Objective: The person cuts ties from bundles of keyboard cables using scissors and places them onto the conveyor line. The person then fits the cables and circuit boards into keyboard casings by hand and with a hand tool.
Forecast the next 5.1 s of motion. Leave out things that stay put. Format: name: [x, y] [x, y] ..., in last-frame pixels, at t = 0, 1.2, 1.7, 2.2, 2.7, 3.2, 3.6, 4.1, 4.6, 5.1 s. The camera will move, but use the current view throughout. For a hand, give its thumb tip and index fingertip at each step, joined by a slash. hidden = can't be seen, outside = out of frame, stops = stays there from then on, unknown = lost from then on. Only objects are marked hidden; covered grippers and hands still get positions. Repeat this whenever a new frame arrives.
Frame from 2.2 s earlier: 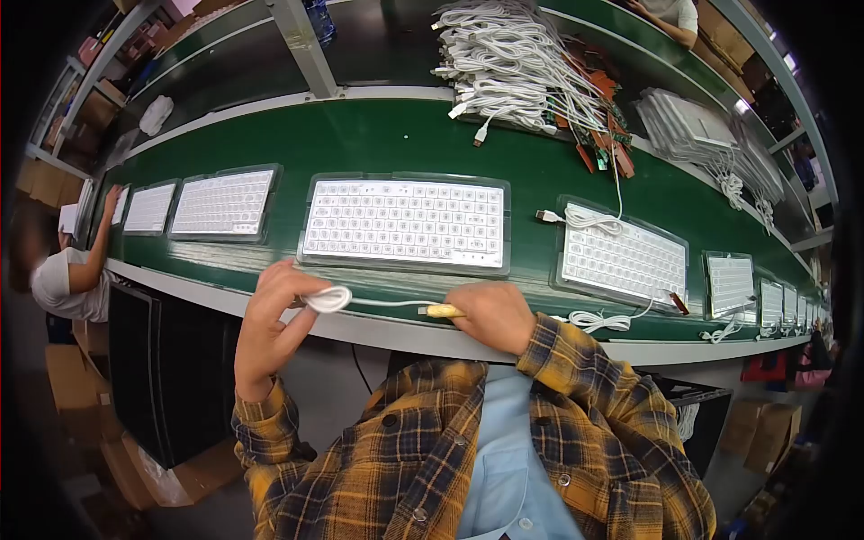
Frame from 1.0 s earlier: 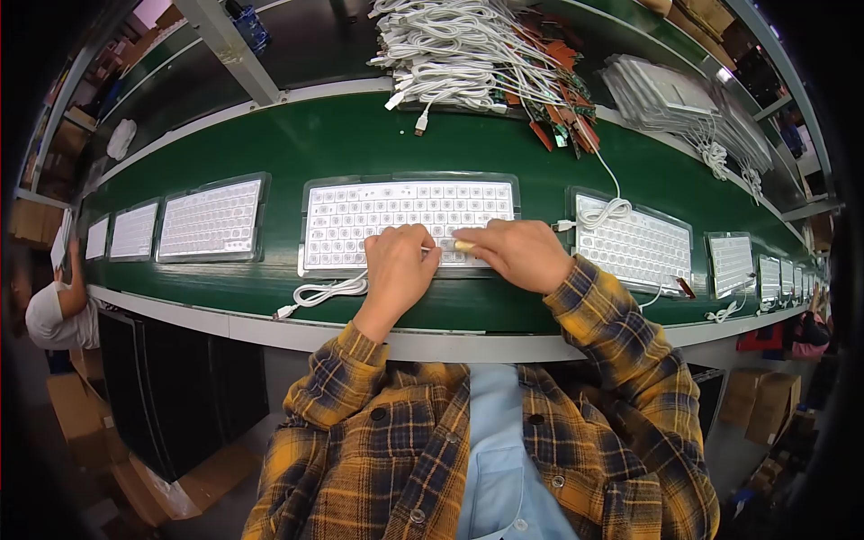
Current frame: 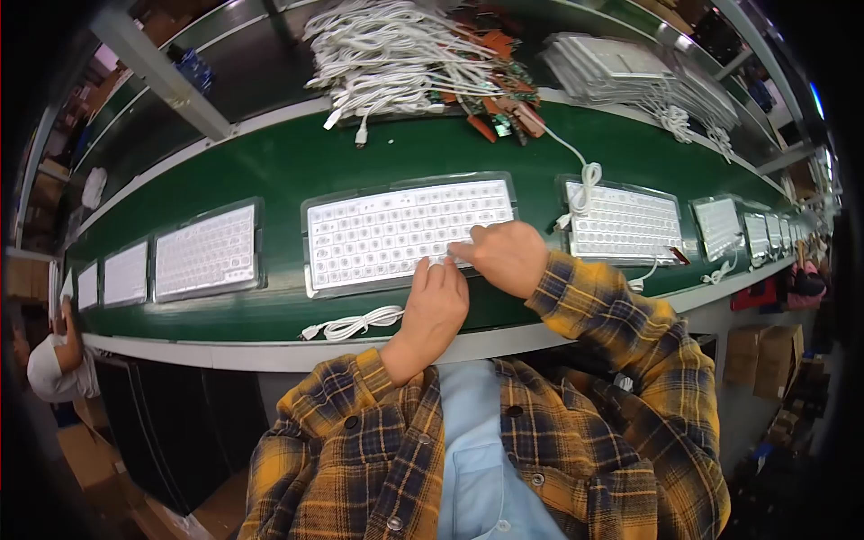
small yellow-handled tool: hidden [321, 250] [227, 269] [226, 251] hidden hidden hidden [237, 328] [251, 331] [166, 310]
coiled white cable with circuit board: [362, 323] [341, 328] stops
coiled white cable with circuit board: [585, 190] [273, 324] [157, 322] [163, 314] [158, 314] [165, 319] [166, 319] [172, 326] stops
coiled white cable with circuit board: hidden hidden hidden hidden hidden hidden hidden hidden [121, 89] [120, 313]
left hand: [455, 288]/[458, 259] [230, 326]/[245, 319] [201, 307]/[204, 292] [202, 266]/[197, 270] [201, 269]/[197, 271] [201, 292]/[197, 276] [206, 295]/[202, 272] [171, 159]/[172, 145] [150, 78]/[150, 80] [134, 314]/[131, 306]
right hand: [470, 254]/[465, 238] [333, 262]/[328, 249] [228, 286]/[236, 278] [230, 261]/[238, 251] [213, 263]/[213, 254] [218, 265]/[214, 260] [214, 266]/[209, 256] [245, 335]/[235, 317] [256, 338]/[246, 321] [172, 303]/[148, 280]

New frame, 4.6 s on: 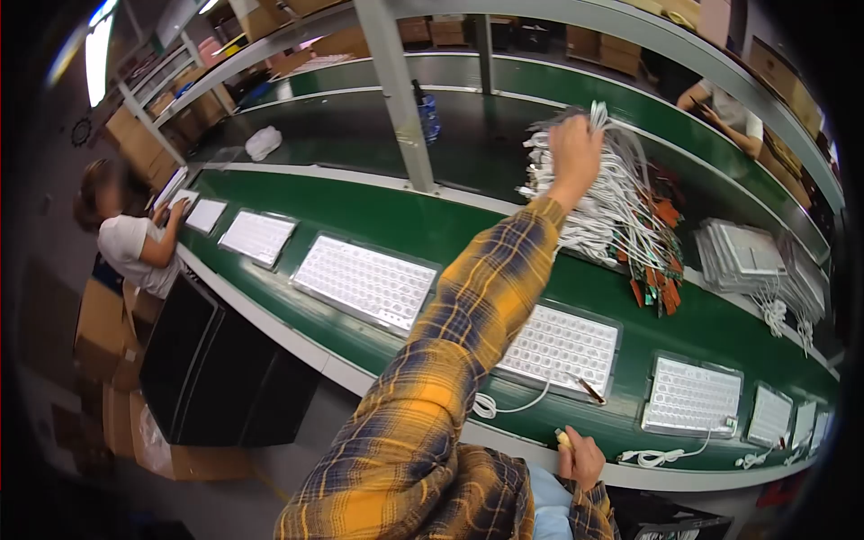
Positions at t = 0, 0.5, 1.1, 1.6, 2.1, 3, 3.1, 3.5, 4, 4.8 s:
small yellow-handled tool: [563, 439] [572, 401] [418, 373] [438, 335] [451, 338] hidden hidden hidden [539, 434] [545, 437]
coiled white cable with circuit board: [597, 119] [513, 390] [297, 342] [317, 337] [338, 340] [392, 356] [399, 366] [419, 369] [549, 426] [549, 426]
left hand: [595, 132]/[588, 132] [522, 386]/[520, 373] [364, 361]/[373, 347] [409, 337]/[403, 337] [427, 339]/[420, 340] [467, 369]/[468, 361] [470, 378]/[473, 367] [488, 385]/[496, 367] [534, 303]/[538, 296] [576, 190]/[576, 181]
right hand: [562, 447]/[567, 429] [558, 392]/[573, 360] [419, 384]/[426, 377] [436, 347]/[447, 344] [454, 344]/[459, 335] [486, 362]/[484, 354] [493, 362]/[490, 357] [503, 367]/[504, 362] [542, 443]/[547, 426] [545, 444]/[555, 430]

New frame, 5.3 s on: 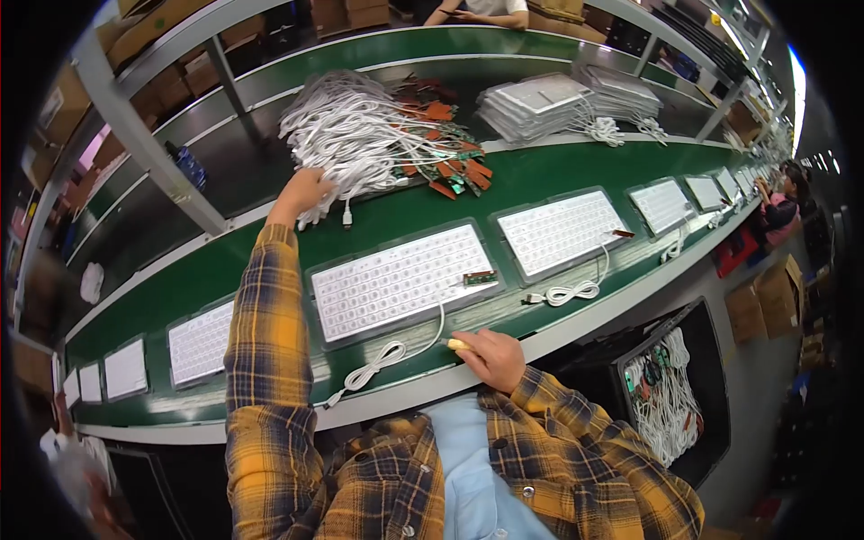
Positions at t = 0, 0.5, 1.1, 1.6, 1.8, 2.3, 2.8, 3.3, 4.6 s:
small yellow-handled tool: [458, 344] [499, 280] [344, 379] [306, 329] [311, 322] hidden hidden hidden hidden
coiled white cable with circuit board: [319, 202] [324, 152] [251, 393] [254, 396] [256, 393] [272, 389] [287, 386] [314, 384] hidden
left hand: [322, 185]/[320, 184] [360, 146]/[368, 111] [229, 398]/[224, 375] [281, 348]/[281, 347] [288, 343]/[285, 346] [305, 336]/[302, 340] [324, 333]/[322, 334] [360, 344]/[351, 323] [314, 275]/[302, 270]
right hand: [462, 351]/[458, 335] [473, 292]/[480, 253] [357, 375]/[356, 370] [313, 335]/[320, 327] [313, 328]/[320, 317] [329, 324]/[327, 320] [341, 322]/[337, 318] [361, 317]/[357, 314] [393, 210]/[382, 199]

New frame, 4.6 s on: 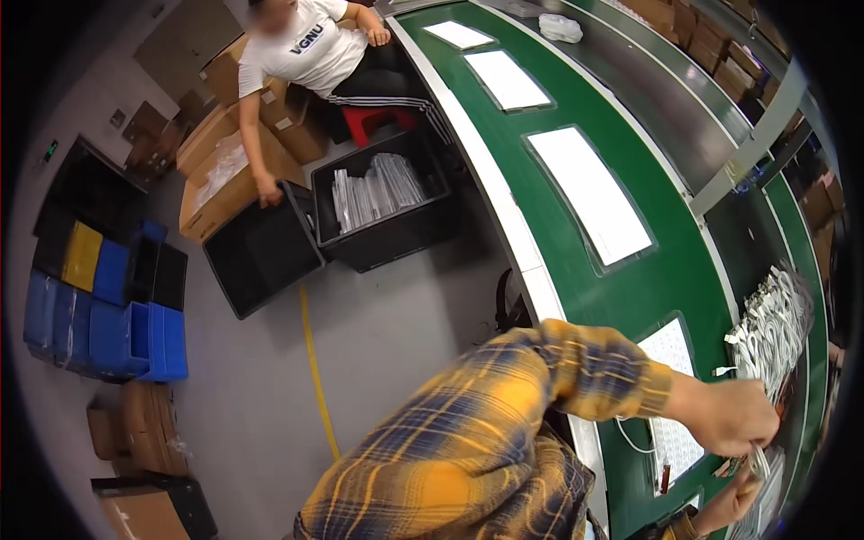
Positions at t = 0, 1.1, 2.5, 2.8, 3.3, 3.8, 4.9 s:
small yellow-handled tool: hidden [632, 268] hidden hidden hidden [625, 530] outside
coiled white cable with circuit board: [759, 462] [584, 207] [628, 289] [639, 326] [649, 363] [645, 431] outside
left hand: [741, 448]/[748, 442] [607, 249]/[599, 245] [629, 306]/[625, 303] [626, 340]/[636, 332] [620, 368]/[641, 360] [629, 378]/[641, 376] outside
right hand: [748, 470]/[755, 458] [625, 278]/[631, 287] [642, 332]/[641, 323] [646, 345]/[643, 337] [647, 366]/[651, 356] [624, 526]/[623, 527] outside

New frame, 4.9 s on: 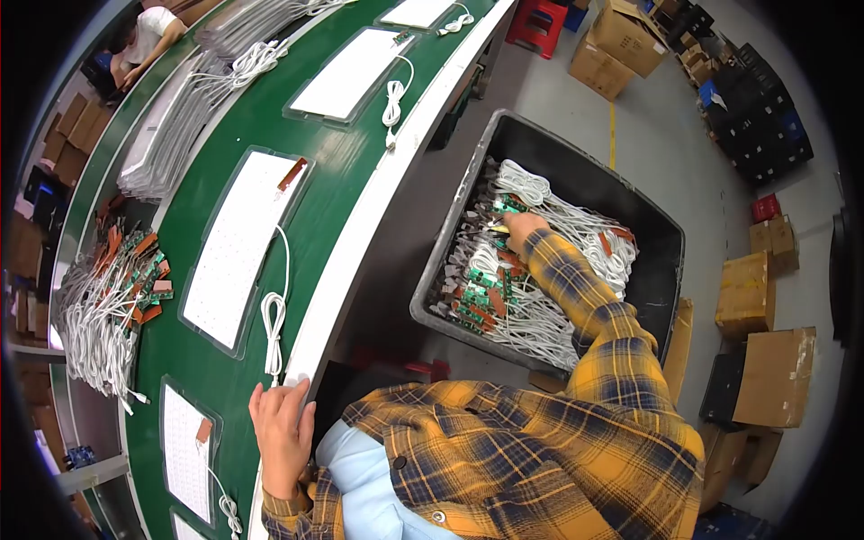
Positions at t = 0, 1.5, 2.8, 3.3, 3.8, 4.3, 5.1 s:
small yellow-handled tool: [501, 228] [606, 238] [401, 336] [387, 340] [392, 341] [395, 353] [352, 395]
bundle of white cables: [524, 186] [543, 212] [319, 295] [313, 298] [328, 311] [333, 322] [313, 368]
black scissors: hidden [594, 227] [396, 344] [376, 343] [387, 349] [390, 359] [338, 383]
left hand: [309, 409]/[305, 384] [458, 348]/[464, 293] [303, 298]/[339, 280] [310, 309]/[339, 290] [319, 318]/[351, 299] [329, 331]/[354, 315] [295, 370]/[326, 357]
right hand: [519, 212]/[523, 208] [585, 253]/[587, 234] [382, 378]/[392, 339] [363, 371]/[384, 330] [362, 362]/[392, 346] [362, 373]/[390, 355] [331, 381]/[335, 380]

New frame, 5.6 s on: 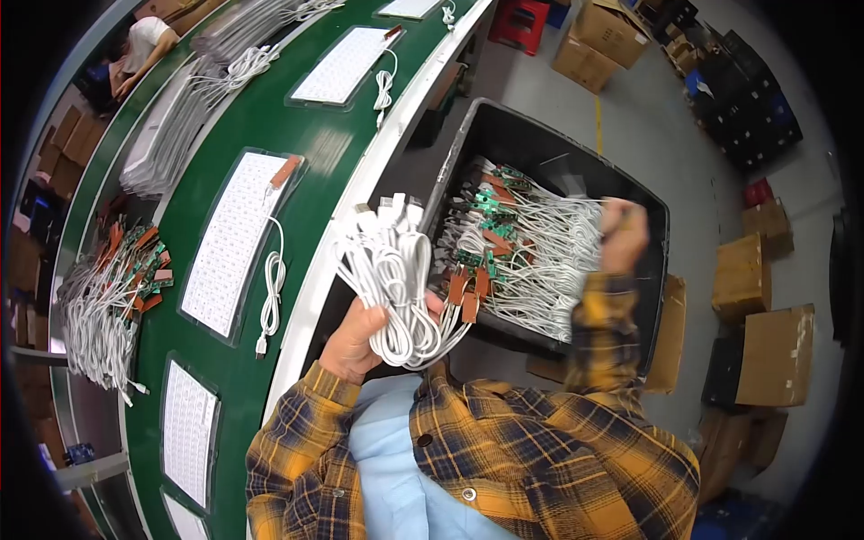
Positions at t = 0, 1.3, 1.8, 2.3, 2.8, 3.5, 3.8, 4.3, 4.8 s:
small yellow-handled tool: hidden [466, 205] [201, 323] [194, 455] [148, 418] [191, 440] [182, 425] [194, 429] [199, 411]
coiled white cable with circuit board: hidden hidden [93, 395] hidden [129, 512] outside outside [211, 537] [213, 524]
bundle of white cables: [390, 281] [89, 354] [101, 365] stops
white keyboard in clear casing: [189, 429] [189, 429] [163, 411] [172, 496] [157, 496] stops
left hand: [375, 300]/[416, 262] [93, 377]/[107, 377] [99, 399]/[91, 394] [55, 414]/[54, 414] [136, 530]/[121, 522] [192, 477]/[192, 476] [191, 467]/[193, 470] [194, 447]/[196, 454] [219, 442]/[200, 431]
right hand: [599, 209]/[590, 209] [447, 218]/[443, 207] [199, 338]/[194, 303] [193, 455]/[176, 425] [153, 428]/[147, 426] [198, 450]/[193, 439] [185, 434]/[183, 422] [192, 426]/[190, 415] [198, 406]/[197, 397]

